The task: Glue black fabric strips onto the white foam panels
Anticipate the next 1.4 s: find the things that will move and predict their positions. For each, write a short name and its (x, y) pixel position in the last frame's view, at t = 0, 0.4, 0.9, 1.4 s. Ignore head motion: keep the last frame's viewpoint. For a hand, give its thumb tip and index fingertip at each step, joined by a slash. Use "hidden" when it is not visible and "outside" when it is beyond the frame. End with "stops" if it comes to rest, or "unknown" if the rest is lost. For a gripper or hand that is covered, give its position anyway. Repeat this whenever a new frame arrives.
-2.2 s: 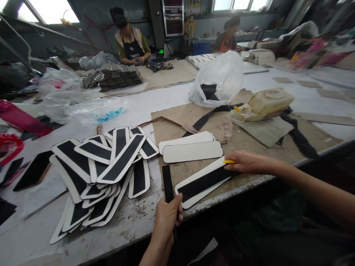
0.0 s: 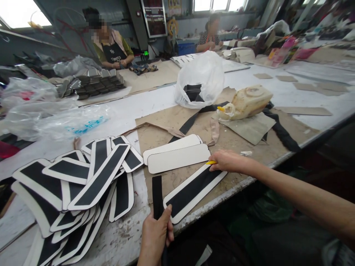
yellow-handled glue brush: (214, 163) (215, 158) (224, 156) (229, 164)
white foam panel: (194, 191) (194, 191) (196, 191) (190, 197)
right hand: (212, 169)/(213, 167) (214, 165)/(216, 161) (219, 161)/(225, 164) (213, 175)/(224, 175)

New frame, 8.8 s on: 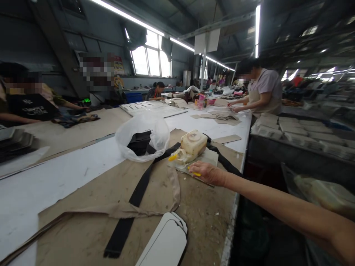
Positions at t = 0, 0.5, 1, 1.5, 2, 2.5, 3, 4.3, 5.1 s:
yellow-handled glue brush: (195, 174) (217, 127) (190, 198) outside outside outside outside outside hidden
right hand: (191, 177)/(188, 176) (228, 118)/(220, 124) (200, 183)/(196, 188) outside outside outside outside outside unknown

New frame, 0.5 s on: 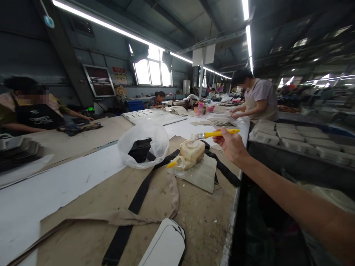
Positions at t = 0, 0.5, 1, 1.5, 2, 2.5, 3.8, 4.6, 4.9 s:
yellow-handled glue brush: (213, 134) (187, 201) outside outside outside outside outside hidden outside
right hand: (222, 126)/(216, 132) (197, 187)/(192, 191) outside outside outside outside outside unknown

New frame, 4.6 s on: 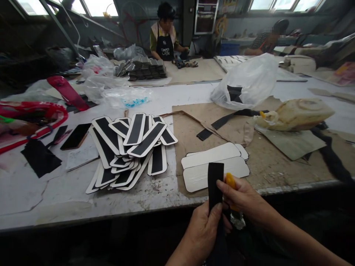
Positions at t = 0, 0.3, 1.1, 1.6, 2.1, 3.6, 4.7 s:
yellow-handled glue brush: (231, 189) (230, 185) (201, 172) (209, 172) (247, 161) (262, 163) (264, 166)
white foam panel: (215, 174) (215, 174) (215, 174) (215, 174) (215, 174) (213, 177) (216, 167)
black fabric strip: (216, 194) (217, 189) (199, 178) (201, 177) (213, 175) (214, 177) (216, 167)
left hand: (222, 203)/(230, 212) (225, 205)/(234, 215) (188, 178)/(191, 180) (190, 175)/(190, 182) (193, 175)/(190, 183) (189, 172)/(184, 170) (182, 168)/(182, 161)
right hand: (217, 183)/(223, 195) (218, 176)/(223, 188) (197, 175)/(203, 177) (209, 176)/(213, 176) (239, 162)/(244, 165) (248, 164)/(254, 168) (243, 157)/(253, 166)

